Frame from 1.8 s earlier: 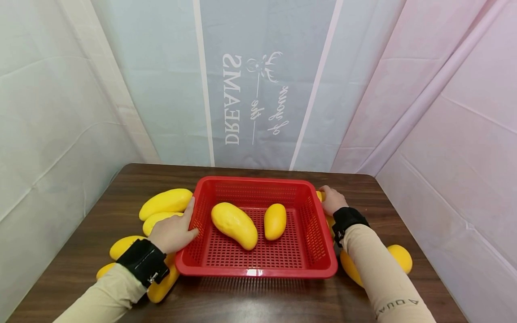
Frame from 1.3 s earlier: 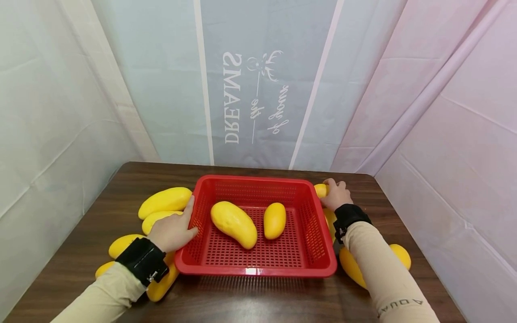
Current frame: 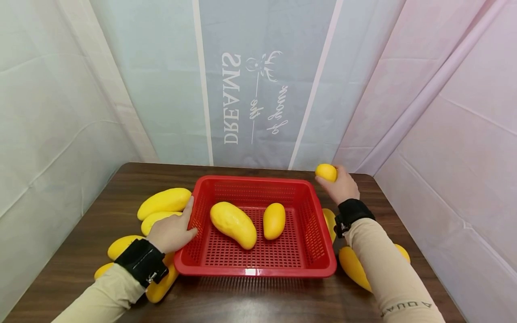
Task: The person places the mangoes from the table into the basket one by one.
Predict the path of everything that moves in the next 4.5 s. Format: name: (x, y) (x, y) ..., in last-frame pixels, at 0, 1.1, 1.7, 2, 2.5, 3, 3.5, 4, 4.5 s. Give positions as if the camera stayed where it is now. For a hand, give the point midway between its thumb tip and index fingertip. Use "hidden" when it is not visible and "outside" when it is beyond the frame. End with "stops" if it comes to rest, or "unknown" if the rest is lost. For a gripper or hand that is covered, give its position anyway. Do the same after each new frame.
small yellow mango: (326, 175) (320, 176) (311, 175) (306, 174) (295, 176) (276, 184) (260, 195) (254, 200) (250, 203)
right hand: (331, 172) (325, 169) (315, 165) (310, 165) (297, 167) (276, 175) (261, 188) (254, 195) (251, 199)

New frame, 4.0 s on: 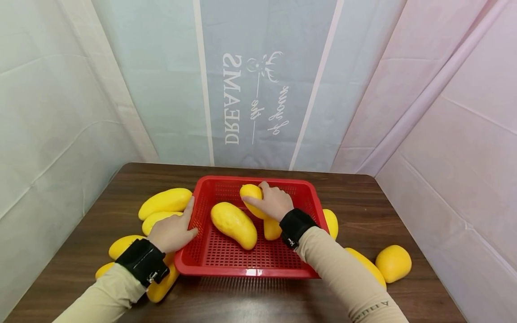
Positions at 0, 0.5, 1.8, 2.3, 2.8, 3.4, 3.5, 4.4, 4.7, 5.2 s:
small yellow mango: (254, 200) (251, 204) (254, 212) (254, 215) (258, 215) stops
right hand: (255, 195) (251, 199) (255, 207) (255, 209) (260, 206) (283, 187) (288, 186) (323, 186) (331, 196) (332, 208)

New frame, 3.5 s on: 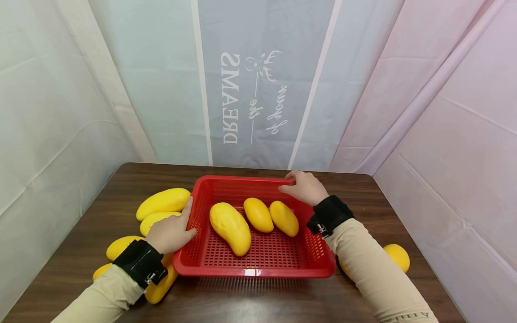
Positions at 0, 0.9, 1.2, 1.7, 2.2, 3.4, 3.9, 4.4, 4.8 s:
right hand: (287, 185) (322, 185) (330, 195) (331, 207) (330, 212) (326, 217) (326, 215) (327, 208) (332, 202)

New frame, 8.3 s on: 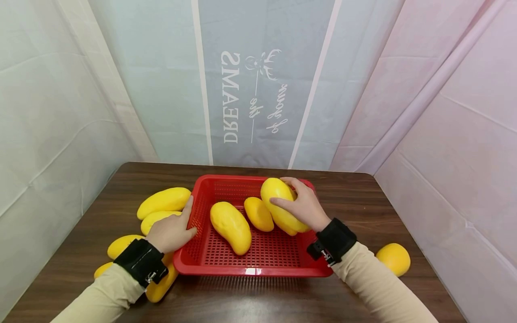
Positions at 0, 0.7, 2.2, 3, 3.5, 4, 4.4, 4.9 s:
large yellow mango: (284, 205) (274, 224) (276, 245) stops
right hand: (279, 189) (267, 212) (266, 240) (268, 234) (276, 224) (287, 216) (299, 214) (318, 215)

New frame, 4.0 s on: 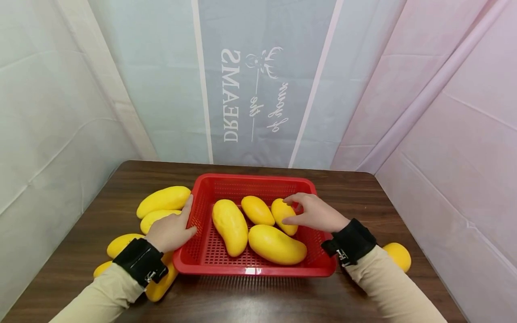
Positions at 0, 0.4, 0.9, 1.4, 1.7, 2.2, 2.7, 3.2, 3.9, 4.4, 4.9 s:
long golden-yellow mango: (358, 264) (358, 264) (358, 264) (358, 264) (358, 264) (358, 264) (359, 271) (359, 271) (354, 264) (350, 259) (347, 244)
right hand: (287, 215) (299, 214) (319, 215) (339, 229) (343, 240) (345, 252) (343, 259) (344, 264) (348, 262) (346, 255) (341, 239)

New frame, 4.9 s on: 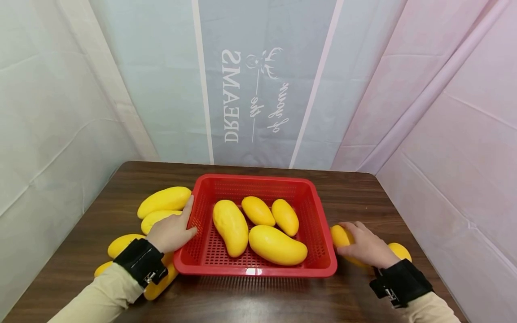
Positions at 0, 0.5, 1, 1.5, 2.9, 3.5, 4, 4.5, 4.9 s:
long golden-yellow mango: (348, 246) (346, 231) (344, 220) (336, 214) (302, 208) (282, 205) (276, 206) (276, 209) (274, 213)
right hand: (342, 240) (344, 225) (344, 212) (336, 208) (301, 204) (281, 198) (274, 199) (275, 204) (274, 210)

